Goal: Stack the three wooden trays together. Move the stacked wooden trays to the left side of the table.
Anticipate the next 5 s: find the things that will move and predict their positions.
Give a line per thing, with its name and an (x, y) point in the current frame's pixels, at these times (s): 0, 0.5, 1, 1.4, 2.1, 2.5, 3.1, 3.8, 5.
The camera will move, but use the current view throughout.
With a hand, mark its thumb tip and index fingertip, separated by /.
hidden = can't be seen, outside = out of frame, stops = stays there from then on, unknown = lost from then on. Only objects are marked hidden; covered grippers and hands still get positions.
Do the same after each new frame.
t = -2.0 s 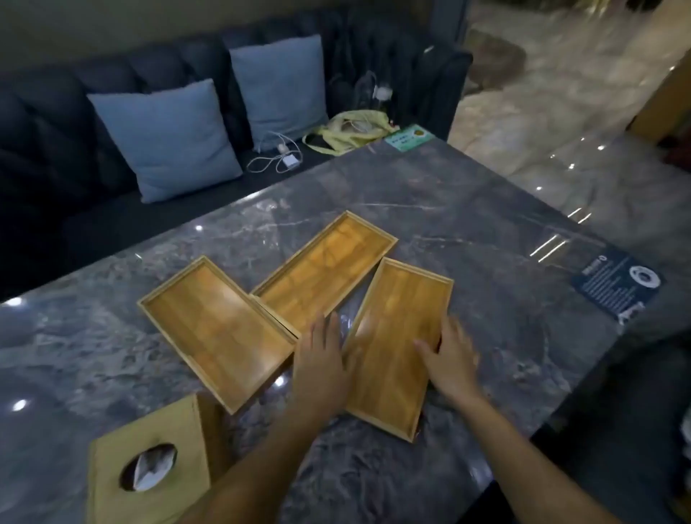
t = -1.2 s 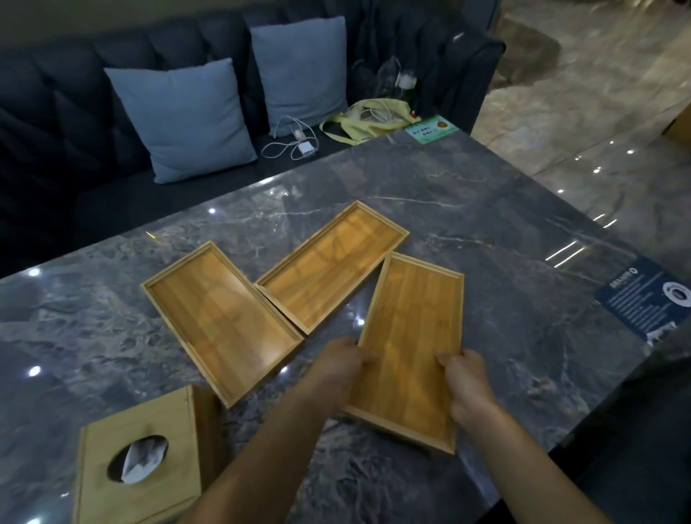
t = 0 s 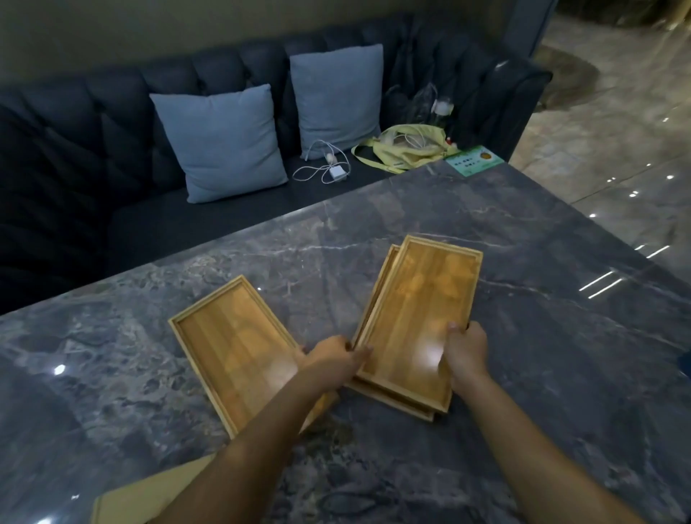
long wooden tray: (421, 319) (456, 333) (448, 336) (450, 338) (449, 335) (453, 338) stops
long wooden tray: (397, 335) (436, 347) hidden hidden hidden hidden hidden hidden hidden
shorter wooden tray: (246, 354) (246, 354) (246, 354) (246, 354) (246, 354) (246, 354) (246, 354) (260, 367) (453, 325)
left hand: (369, 337)/(354, 354) (415, 376)/(409, 387) (407, 379)/(408, 403) (437, 437)/(429, 388) (411, 418)/(417, 404) (421, 382)/(424, 379) (350, 353)/(358, 352) (251, 379)/(250, 385) (417, 363)/(421, 356)
right hand: (454, 320)/(449, 323) (494, 330)/(481, 347) (485, 330)/(478, 351) (478, 371)/(484, 338) (508, 446)/(495, 415) (514, 379)/(514, 361) (477, 341)/(476, 325) (281, 371)/(297, 357) (501, 348)/(493, 347)

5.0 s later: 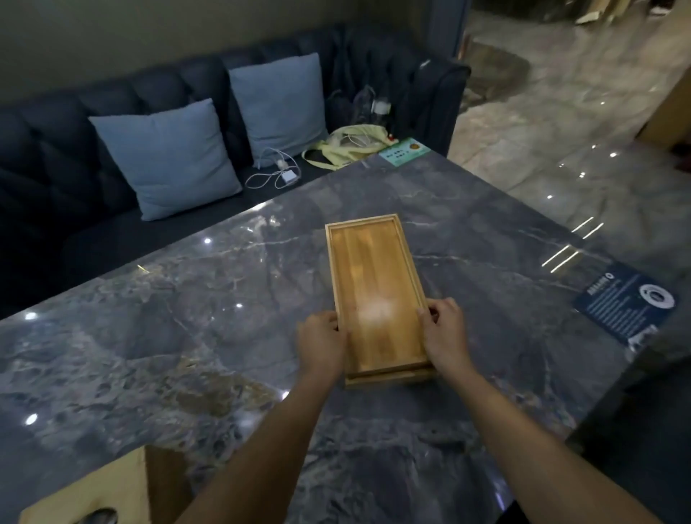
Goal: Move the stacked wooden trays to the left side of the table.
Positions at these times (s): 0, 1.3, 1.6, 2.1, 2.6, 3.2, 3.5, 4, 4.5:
shorter wooden tray: (376, 293) (380, 302) (378, 301) (377, 301) (378, 301) (382, 300) (381, 301) (381, 300) (355, 281)
left hand: (346, 330)/(351, 324) (345, 376)/(349, 361) (338, 376)/(348, 360) (332, 430)/(347, 403) (339, 324)/(333, 320) (342, 296)/(337, 286) (342, 290)/(338, 280) (342, 293)/(337, 281) (314, 282)/(309, 261)
right hand: (420, 308)/(416, 309) (431, 369)/(428, 356) (433, 371)/(431, 355) (446, 383)/(435, 356) (462, 323)/(452, 321) (421, 298)/(412, 292) (414, 292)/(410, 286) (419, 291)/(408, 288) (400, 274)/(386, 265)

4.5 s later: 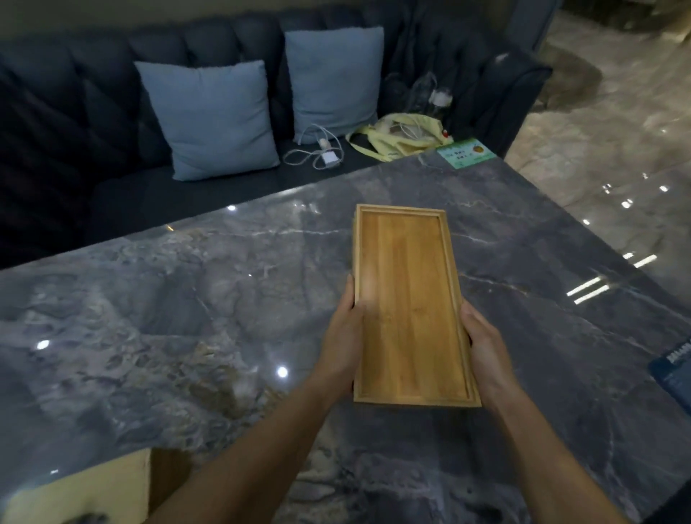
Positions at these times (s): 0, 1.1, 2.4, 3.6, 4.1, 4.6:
shorter wooden tray: (410, 303) outside outside outside outside outside
left hand: (363, 294)/(359, 267) outside outside outside outside outside
right hand: (461, 302)/(444, 288) outside outside outside outside outside

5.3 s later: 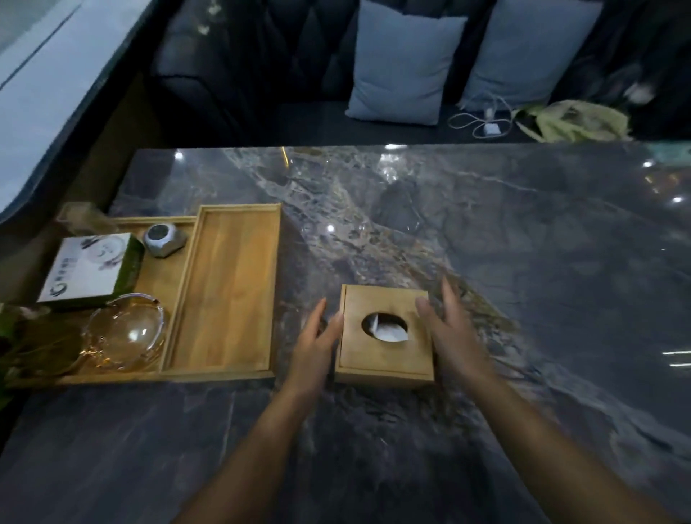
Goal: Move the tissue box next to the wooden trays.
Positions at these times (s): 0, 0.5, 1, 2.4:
wooden tissue box: (384, 332) (333, 303) (59, 479) (72, 435)
left hand: (340, 311)/(326, 295) (308, 308)/(297, 275) outside/(15, 464) (22, 463)/(20, 470)
right hand: (414, 294)/(439, 273) (358, 290)/(360, 266) outside/(156, 387) (80, 509)/(140, 387)

